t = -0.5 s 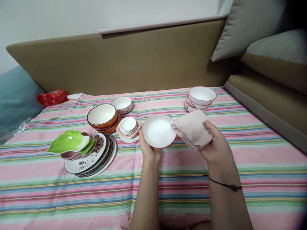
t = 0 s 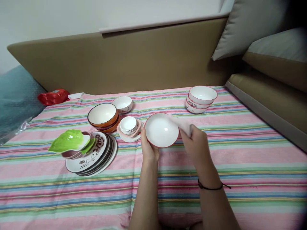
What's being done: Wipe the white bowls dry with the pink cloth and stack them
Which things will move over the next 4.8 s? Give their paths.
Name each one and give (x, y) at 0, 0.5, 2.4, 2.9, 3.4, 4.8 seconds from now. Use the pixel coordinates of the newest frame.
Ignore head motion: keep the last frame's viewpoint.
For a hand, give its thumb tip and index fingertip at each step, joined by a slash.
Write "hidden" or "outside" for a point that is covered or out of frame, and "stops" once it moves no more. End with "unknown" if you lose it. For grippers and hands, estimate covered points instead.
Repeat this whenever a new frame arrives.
white bowl with red rim: (162, 130) (155, 128) (169, 133) (168, 133) (167, 132) (163, 134)
pink cloth: (183, 125) (169, 127) (175, 139) (165, 145) hidden (174, 125)
left hand: (143, 126)/(150, 120) (139, 126)/(145, 119) (157, 127)/(161, 121) unknown
right hand: (182, 128)/(177, 120) (165, 135)/(160, 122) (175, 127)/(170, 132) (176, 126)/(165, 126) unknown

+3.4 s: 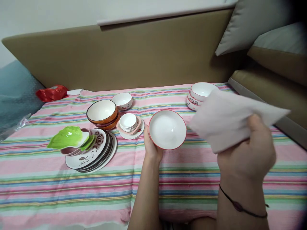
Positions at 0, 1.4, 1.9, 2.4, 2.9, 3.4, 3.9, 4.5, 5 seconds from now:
white bowl with red rim: (167, 130) (163, 131) (163, 130) (172, 132) (174, 134) (168, 131) (164, 129) (167, 131) (167, 132)
pink cloth: hidden (175, 122) (176, 121) (175, 125) (171, 127) (161, 138) (171, 153) (177, 119) (184, 127)
left hand: (146, 123)/(159, 117) (150, 123)/(163, 116) (150, 122)/(162, 115) (152, 123)/(165, 118) (153, 124)/(163, 125) (146, 125)/(157, 126) (145, 123)/(158, 120) (150, 122)/(162, 118) (152, 123)/(162, 120)

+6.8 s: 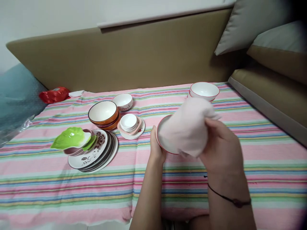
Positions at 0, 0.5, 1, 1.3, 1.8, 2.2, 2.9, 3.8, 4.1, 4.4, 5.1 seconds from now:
white bowl with red rim: (171, 131) (168, 130) (158, 127) (158, 129) (164, 131) (167, 131) (170, 137) (167, 131) (176, 156) (174, 146) (178, 153)
pink cloth: (188, 127) (200, 123) (181, 131) (170, 133) (179, 132) (179, 131) (179, 130) (178, 132) (174, 139) (179, 133) (178, 136)
right hand: (195, 120)/(192, 114) (210, 113)/(208, 108) (186, 125)/(184, 118) (170, 126)/(169, 119) (183, 122)/(181, 120) unknown

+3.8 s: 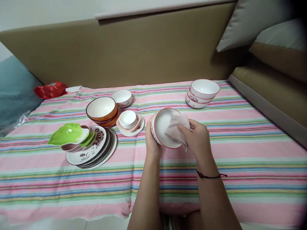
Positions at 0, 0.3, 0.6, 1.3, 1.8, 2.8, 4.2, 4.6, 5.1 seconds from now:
white bowl with red rim: (167, 128) (175, 153) (173, 143) (178, 150) (173, 130) (169, 135) (179, 151) (175, 128) (174, 141)
pink cloth: (178, 129) (174, 136) (179, 130) (178, 134) (185, 127) (180, 130) (179, 136) (186, 131) (182, 130)
left hand: (149, 119)/(159, 113) (165, 128)/(171, 132) (156, 121)/(168, 128) (167, 130)/(173, 132) (154, 119)/(169, 116) (154, 120)/(163, 125) (167, 128)/(176, 134) (156, 118)/(166, 118) (161, 123)/(171, 124)
right hand: (181, 126)/(179, 121) (179, 133)/(170, 123) (183, 127)/(179, 118) (177, 130)/(176, 120) (183, 123)/(190, 114) (178, 128)/(179, 126) (179, 134)/(173, 130) (185, 124)/(190, 126) (181, 128)/(177, 122)

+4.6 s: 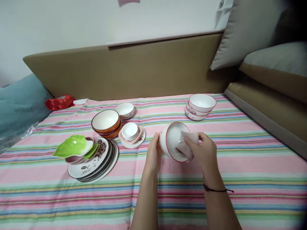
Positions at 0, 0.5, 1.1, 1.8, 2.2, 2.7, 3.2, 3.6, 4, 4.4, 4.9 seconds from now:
white bowl with red rim: (176, 141) (176, 154) (173, 143) (175, 137) (164, 141) (175, 152) (172, 144) (174, 149) (172, 148) (180, 140) (171, 145)
pink cloth: (187, 144) (182, 143) (183, 144) (186, 141) (178, 148) (184, 144) (185, 146) (185, 147) (183, 145) (190, 143) (183, 144)
left hand: (157, 131)/(167, 131) (162, 136)/(172, 137) (155, 131)/(168, 132) (155, 131)/(170, 137) unknown
right hand: (185, 137)/(190, 139) (181, 141)/(178, 135) (181, 139)/(183, 138) (183, 136)/(187, 136) (175, 141)/(177, 139) (180, 139)/(183, 131) (181, 141)/(186, 129) (181, 142)/(183, 129) (180, 139)/(182, 130) (186, 138)/(191, 130) (181, 138)/(184, 129)

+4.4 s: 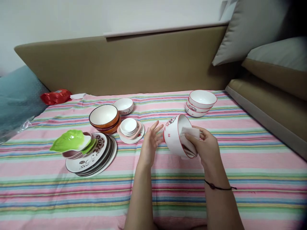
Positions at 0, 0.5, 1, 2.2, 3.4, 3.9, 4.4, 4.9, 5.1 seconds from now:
white bowl with red rim: (179, 137) (170, 141) (178, 165) (164, 135) (161, 134) (164, 132) (159, 131) (171, 133) (168, 137)
pink cloth: (189, 139) (182, 140) (177, 145) (171, 141) (192, 129) (164, 138) (175, 146) (163, 136) (162, 140)
left hand: (151, 126)/(160, 121) (155, 132)/(163, 132) (166, 140)/(175, 147) (150, 129)/(157, 130) (147, 129)/(152, 130) (149, 129)/(154, 128) (142, 129)/(150, 125) (154, 131)/(161, 126) (150, 130)/(159, 126)
right hand: (186, 134)/(191, 127) (181, 134)/(184, 126) (178, 143)/(168, 134) (172, 133)/(176, 125) (197, 125)/(197, 122) (162, 141)/(157, 139) (178, 136)/(184, 152) (160, 136)/(157, 132) (161, 133)/(153, 145)

